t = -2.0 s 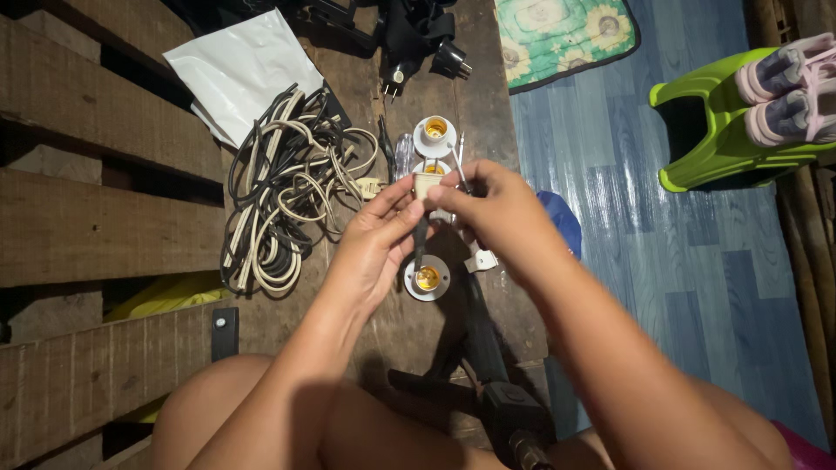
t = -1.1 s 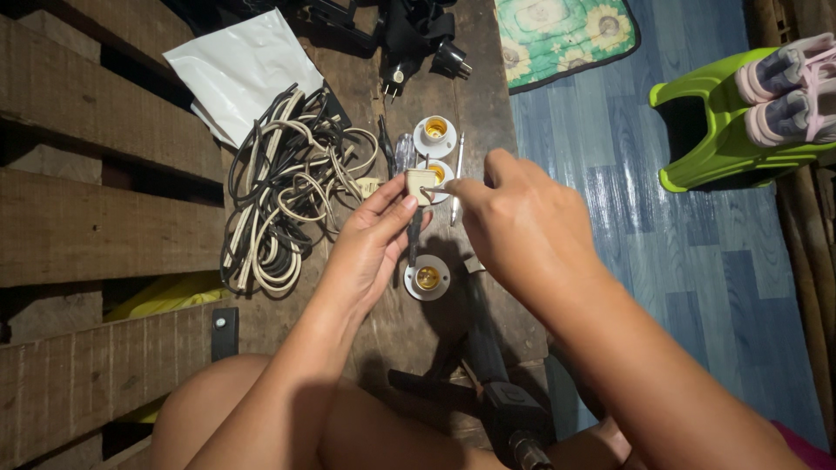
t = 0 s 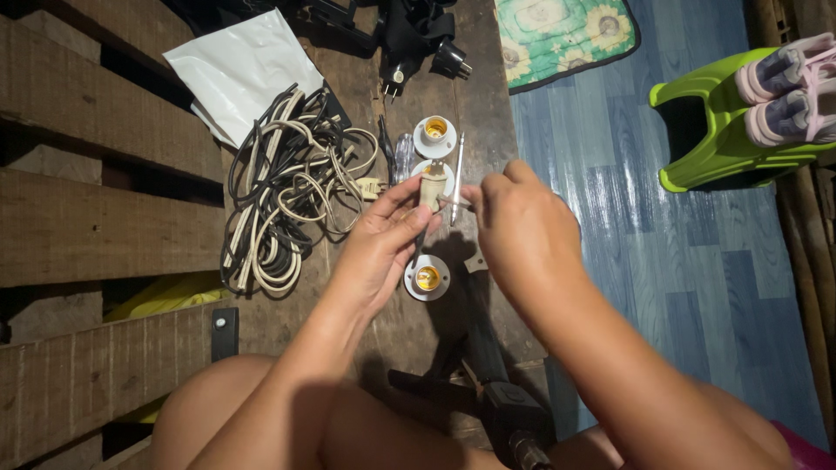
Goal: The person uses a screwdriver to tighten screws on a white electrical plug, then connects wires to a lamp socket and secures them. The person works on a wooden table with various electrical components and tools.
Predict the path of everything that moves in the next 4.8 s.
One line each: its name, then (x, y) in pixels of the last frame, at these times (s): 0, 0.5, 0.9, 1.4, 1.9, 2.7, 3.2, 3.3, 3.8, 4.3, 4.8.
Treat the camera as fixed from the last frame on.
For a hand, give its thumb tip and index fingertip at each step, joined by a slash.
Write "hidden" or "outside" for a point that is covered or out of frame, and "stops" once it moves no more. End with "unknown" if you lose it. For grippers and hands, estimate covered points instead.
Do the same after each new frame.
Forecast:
black-handled screwdriver: (464, 205) (470, 197) (460, 198) (470, 205) (471, 204) (471, 199) (452, 190) (452, 194) (464, 199) (459, 202) (452, 206)
left hand: (422, 211)/(424, 183) (418, 210)/(418, 179) (417, 208)/(416, 179) (422, 211)/(421, 186) (422, 210)/(420, 183) (419, 209)/(419, 184) (410, 201)/(412, 191) (409, 201)/(411, 191) (411, 204)/(413, 192) (419, 211)/(428, 181) (401, 195)/(426, 184)
right hand: (467, 194)/(492, 204) (464, 206)/(483, 186) (472, 205)/(488, 204) (484, 219)/(493, 201) (474, 214)/(489, 203) (475, 220)/(495, 200) (487, 216)/(472, 190) (476, 215)/(468, 198) (474, 215)/(491, 206) (485, 223)/(490, 216) (463, 220)/(478, 214)

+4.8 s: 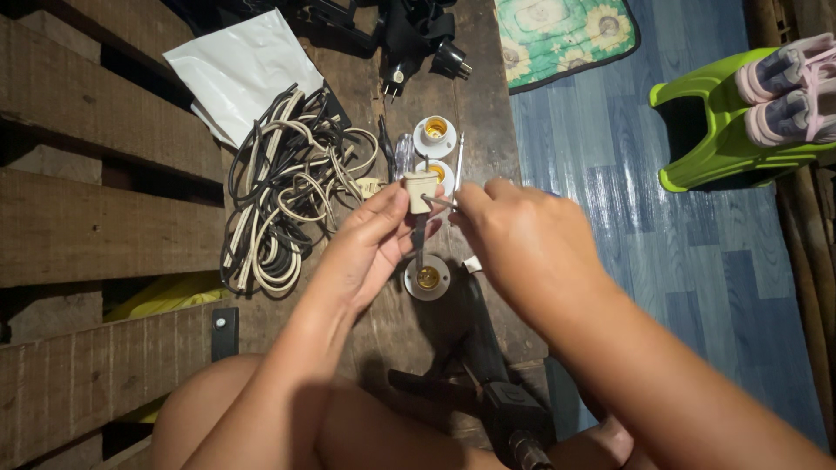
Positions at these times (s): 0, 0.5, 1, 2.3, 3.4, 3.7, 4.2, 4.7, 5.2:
cream plug with short black cord: (421, 192) (421, 201) (419, 196) (422, 197) (433, 206) (419, 200) (374, 189) (395, 194) hidden
black-handled screwdriver: (452, 205) (438, 210) (454, 205) (444, 202) (463, 218) (446, 213) (481, 159) (460, 159) (488, 199)
white lamp socket: (436, 176) (436, 176) (436, 176) (436, 176) (436, 176) (436, 176) (436, 176) (435, 167) (440, 200)
left hand: (401, 195)/(426, 183) (417, 220)/(433, 196) (420, 212)/(434, 195) (421, 216)/(428, 191) (432, 222)/(440, 199) (421, 219)/(430, 192) (378, 196)/(385, 190) (396, 211)/(398, 188) (396, 193)/(421, 176)
right hand: (463, 219)/(479, 213) (476, 234)/(474, 225) (449, 215)/(470, 212) (479, 219)/(469, 206) (477, 230)/(484, 219) (445, 214)/(457, 213) (471, 168)/(480, 161) (431, 183)/(447, 149) (467, 217)/(447, 178)

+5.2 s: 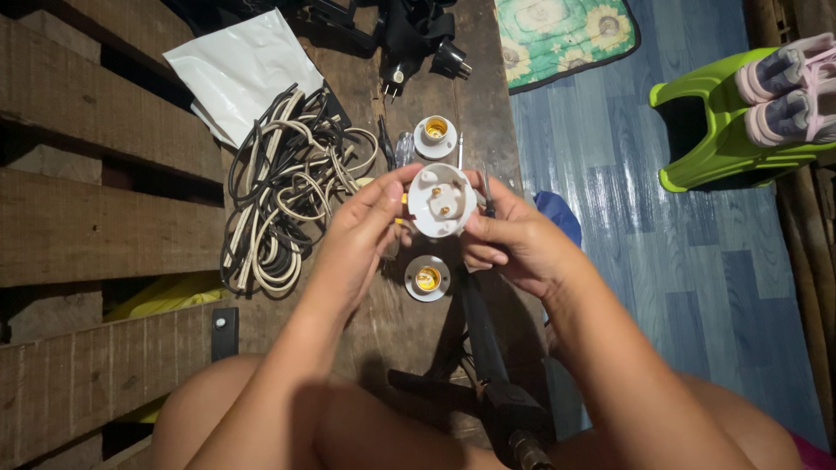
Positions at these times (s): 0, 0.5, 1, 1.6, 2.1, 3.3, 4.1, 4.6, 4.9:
black-handled screwdriver: (487, 198) (473, 194) (486, 182) (473, 181) (473, 191) (459, 187) (458, 189) (435, 186) (442, 185)
white lamp socket: (439, 200) (426, 204) (431, 205) (409, 182) (406, 176) (413, 183) stops
left hand: (395, 192)/(421, 176) (402, 197)/(413, 176) (413, 212)/(408, 193) (372, 179)/(393, 151) (375, 183)/(388, 148) (400, 195)/(397, 155) (392, 192)/(401, 157) (396, 195)/(406, 166) (389, 191)/(400, 164)
right hand: (466, 217)/(446, 178) (454, 215)/(432, 180) (458, 199)/(440, 171) (461, 196)/(444, 150) (458, 199)/(468, 182) (485, 213)/(485, 199) (454, 194)/(469, 198) (462, 220)/(463, 210) (468, 212)/(466, 199)

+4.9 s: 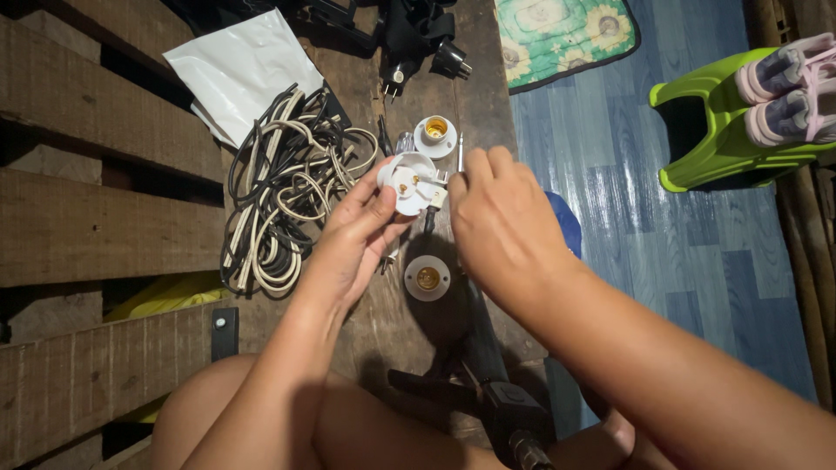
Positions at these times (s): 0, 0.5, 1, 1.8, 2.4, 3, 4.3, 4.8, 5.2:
black-handled screwdriver: (441, 183) (438, 184) (444, 184) (456, 180) (461, 182) (468, 184) (451, 192) stops
left hand: (388, 189)/(399, 162) (392, 190)/(408, 165) (393, 190)/(409, 166) (392, 190)/(398, 153) (392, 190)/(386, 142) (401, 199)/(386, 136) (393, 193)/(386, 140) (390, 191)/(378, 137) (403, 198)/(385, 147)
right hand: (468, 210)/(465, 197) (458, 188)/(459, 175) (478, 200)/(473, 188) (495, 200)/(490, 185) (466, 192)/(475, 176) (476, 200)/(481, 184) (447, 204)/(462, 198) (453, 193)/(453, 204) (461, 205)/(464, 196)

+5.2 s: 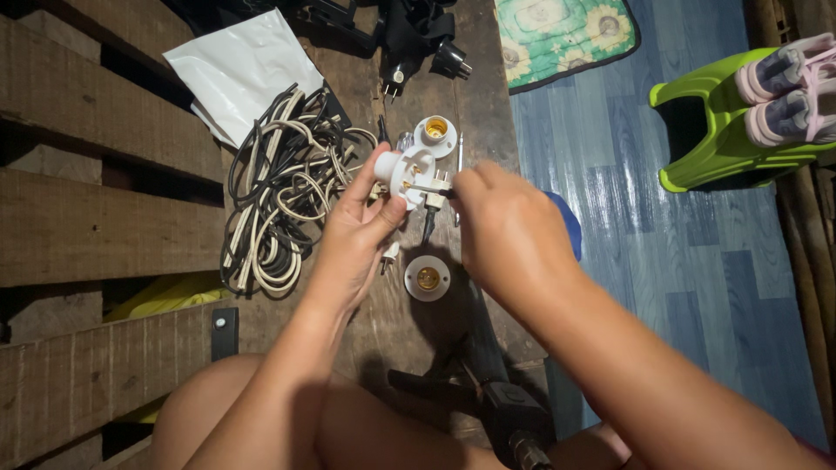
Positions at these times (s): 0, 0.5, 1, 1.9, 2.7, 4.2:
black-handled screwdriver: (444, 192) (444, 187) (450, 168) (458, 185) (463, 179) (458, 184)
right hand: (461, 205)/(464, 196) (467, 202)/(469, 189) (451, 174)/(459, 146) (454, 206)/(449, 175) (476, 196)/(463, 172) (482, 197)/(488, 196)

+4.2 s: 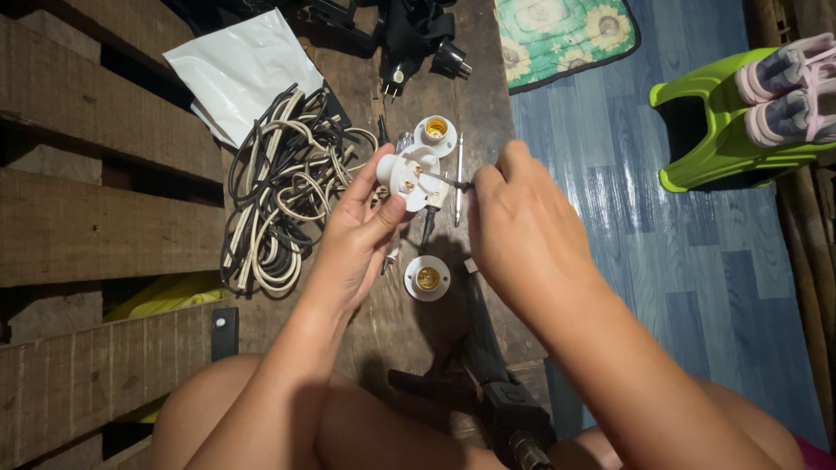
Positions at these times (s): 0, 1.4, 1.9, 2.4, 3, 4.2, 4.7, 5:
white lamp socket: (409, 176) (409, 175) (408, 175) (408, 175) (415, 179) (420, 218) stops
cream electrical wire: hidden hidden hidden hidden hidden (283, 122) (177, 123) (333, 185)
left hand: (405, 197)/(393, 146) (397, 196)/(391, 147) (395, 196)/(389, 148) (396, 196)/(388, 148) (385, 190)/(399, 160) (285, 136)/(295, 104) (150, 102)/(154, 85) (313, 196)/(345, 173)
right hand: (482, 197)/(488, 195) (468, 209)/(474, 199) (464, 203)/(472, 204) (450, 201)/(468, 197) (480, 191)/(467, 184) (439, 172)/(443, 161) (412, 158)/(410, 159) (378, 159)/(382, 171)

